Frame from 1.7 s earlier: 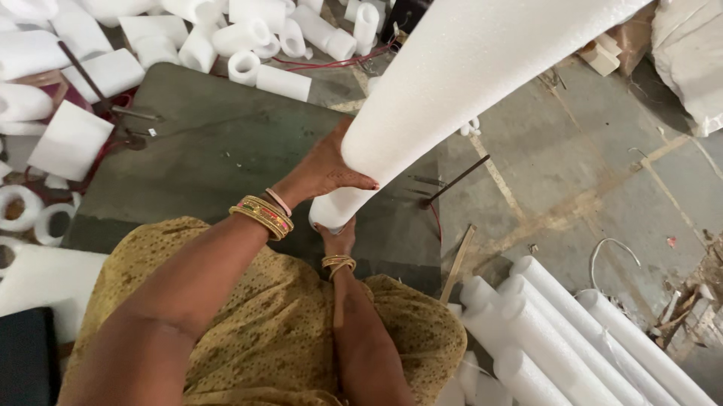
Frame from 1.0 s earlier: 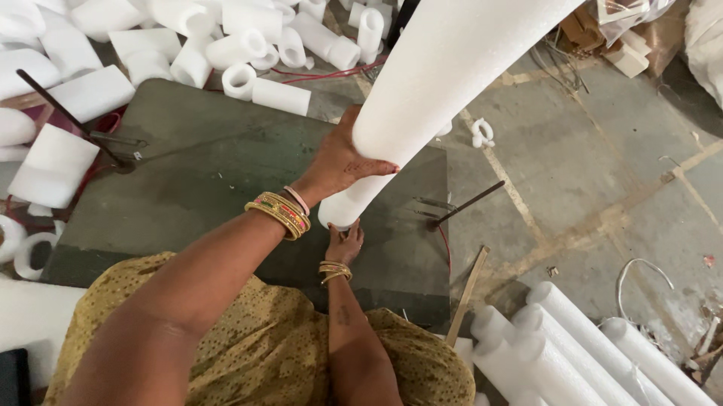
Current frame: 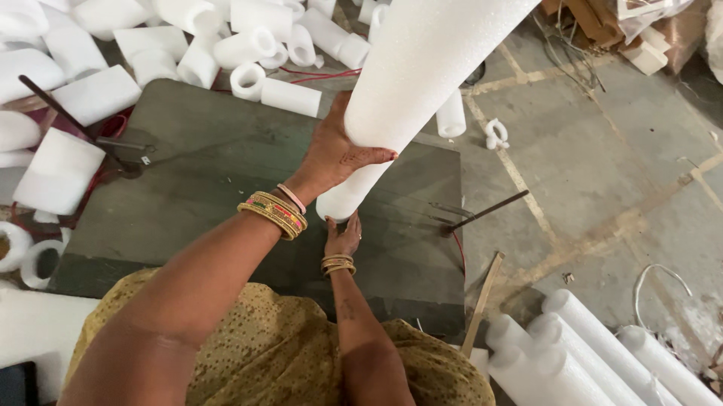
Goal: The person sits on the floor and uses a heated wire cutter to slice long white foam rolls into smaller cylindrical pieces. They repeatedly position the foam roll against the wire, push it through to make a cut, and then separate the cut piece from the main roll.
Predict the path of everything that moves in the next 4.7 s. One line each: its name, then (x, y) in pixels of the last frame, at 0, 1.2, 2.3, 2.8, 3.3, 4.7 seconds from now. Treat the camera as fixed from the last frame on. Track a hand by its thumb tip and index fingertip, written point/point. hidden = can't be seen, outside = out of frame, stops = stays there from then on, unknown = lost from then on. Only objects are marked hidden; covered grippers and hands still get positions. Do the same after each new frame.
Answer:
long white foam roll: (412, 73) (356, 52) (409, 59) (425, 65) (430, 60) (48, 236)
left hand: (396, 157)/(368, 93) (350, 121)/(307, 52) (398, 126)/(360, 68) (416, 126)/(378, 75) (416, 127)/(378, 76) (52, 244)/(88, 220)
right hand: (326, 215)/(357, 203) (288, 197)/(330, 184) (322, 201)/(358, 190) (336, 207)/(369, 192) (339, 206)/(370, 189) (307, 270)/(317, 209)

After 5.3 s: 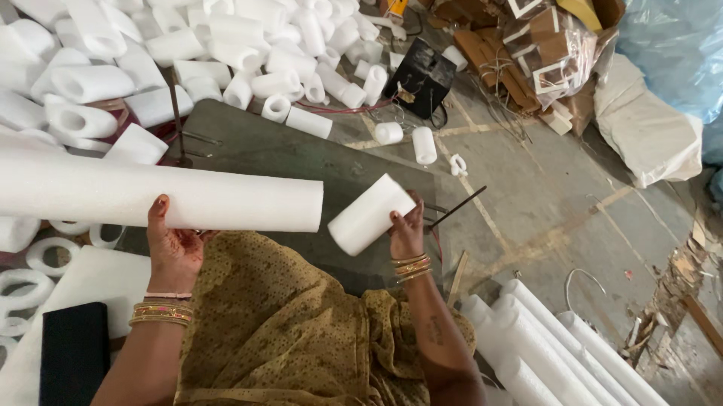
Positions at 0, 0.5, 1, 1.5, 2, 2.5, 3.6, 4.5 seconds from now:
long white foam roll: (152, 194) (111, 206) (89, 200) (69, 195) (186, 97) (407, 110) (415, 124) (344, 110)
short white foam cylinder: (371, 214) (370, 258) hidden hidden hidden hidden hidden hidden
left hand: (163, 200)/(184, 189) (169, 203)/(181, 198) (175, 197)/(185, 197) (189, 212)/(184, 201) (281, 220)/(248, 168) (382, 223)/(357, 170) (394, 190)/(379, 142) (365, 164)/(341, 122)
right hand: (394, 211)/(409, 189) (383, 251)/(389, 240) (333, 145)/(354, 101) (294, 253)/(285, 199) (303, 267)/(313, 224) (328, 241)/(364, 224) (332, 219)/(360, 214) (307, 207)/(331, 196)

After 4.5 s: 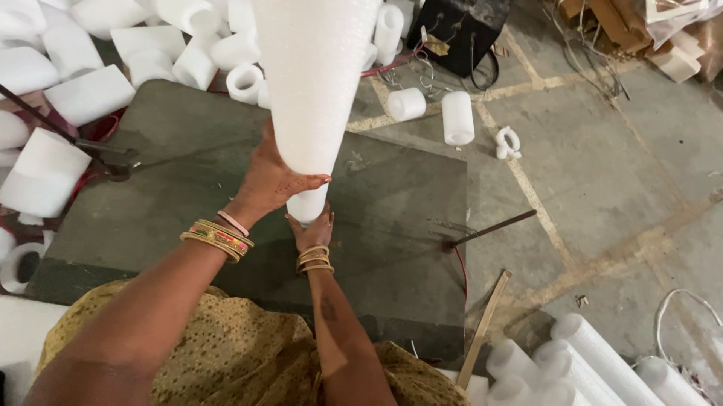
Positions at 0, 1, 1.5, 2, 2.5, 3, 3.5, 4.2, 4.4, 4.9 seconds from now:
long white foam roll: (314, 85) (370, 88) (402, 88) (418, 91) (425, 95) (369, 82) (101, 90) outside outside outside
short white foam cylinder: hidden hidden hidden hidden hidden hidden hidden (307, 277) (307, 284) (328, 267)
left hand: (327, 179)/(289, 113) (376, 175)/(341, 109) (397, 178)/(362, 108) (407, 178)/(375, 109) (412, 180)/(380, 109) (398, 131)/(358, 57) (63, 60)/(60, 24) (37, 242)/(94, 221) (23, 262)/(79, 239) (83, 250)/(99, 243)
right hand: (285, 216)/(320, 197) (323, 213)/(356, 201) (333, 211)/(368, 205) (341, 210)/(376, 206) (339, 216)/(376, 209) (334, 227)/(368, 216) (418, 224)/(428, 215) (290, 289)/(321, 233) (312, 297)/(350, 231) (364, 277)/(380, 242)

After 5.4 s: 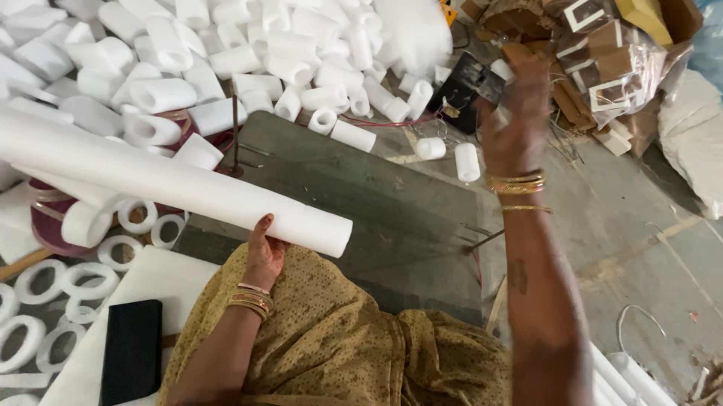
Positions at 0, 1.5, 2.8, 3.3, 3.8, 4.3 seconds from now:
long white foam roll: (169, 180) (433, 146) (464, 153) (450, 143) (409, 124) (383, 120)
left hand: (269, 205)/(277, 207) (411, 255)/(395, 206) (445, 213)/(432, 175) (428, 200)/(418, 164) (405, 178)/(389, 141) (393, 168)/(375, 132)
right hand: (482, 103)/(516, 67) (393, 249)/(375, 234) (379, 236)/(411, 229) (364, 228)/(396, 219) (343, 217)/(376, 203) (331, 212)/(363, 198)

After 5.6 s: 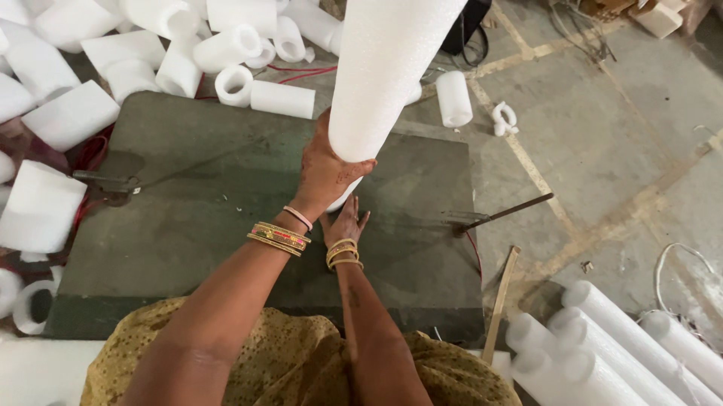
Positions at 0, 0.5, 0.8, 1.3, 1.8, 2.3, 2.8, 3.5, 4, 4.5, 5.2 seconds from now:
long white foam roll: (382, 73) (311, 51) (29, 145) (39, 289) outside outside outside outside (85, 133) (468, 53) (450, 71)
short white foam cylinder: hidden hidden hidden hidden (329, 287) (356, 254) hidden hidden hidden hidden hidden
left hand: (374, 165)/(339, 108) (347, 100)/(314, 45) (158, 186)/(142, 150) (124, 301)/(139, 281) (109, 311)/(127, 286) (119, 315)/(122, 311) (115, 313)/(128, 302) (185, 336)/(169, 293) (230, 341)/(192, 275) (358, 310)/(342, 226) (365, 246)/(359, 175)
right hand: (317, 208)/(352, 188) (320, 249)/(343, 222) (407, 232)/(455, 223) (299, 307)/(298, 250) (340, 289)/(371, 230) (399, 258)/(400, 233) (298, 135)/outside (249, 326)/(260, 254) (273, 323)/(310, 262) (304, 290)/(361, 258) (318, 243)/(372, 223)

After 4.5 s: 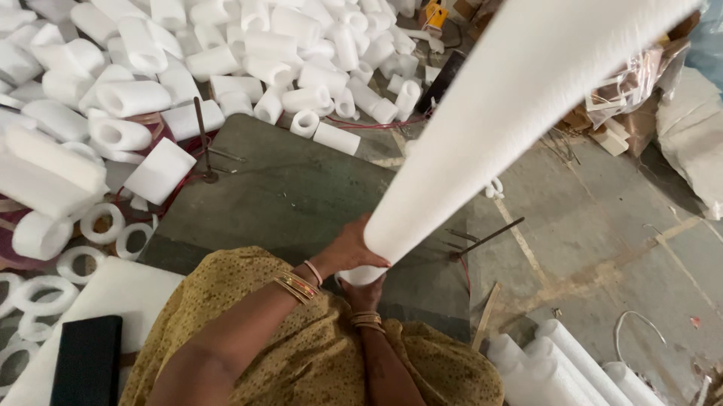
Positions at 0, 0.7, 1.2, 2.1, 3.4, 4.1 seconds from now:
long white foam roll: (480, 118) (465, 133) (452, 143) (395, 129) (409, 132) (433, 136)
left hand: (391, 267)/(385, 213) (397, 232)/(398, 187) (401, 215)/(400, 173) (372, 192)/(367, 153) (395, 186)/(388, 152) (412, 192)/(403, 154)
right hand: (337, 271)/(383, 256) (348, 243)/(391, 237) (344, 235)/(383, 234) (320, 223)/(359, 215) (338, 221)/(376, 216) (352, 225)/(390, 220)

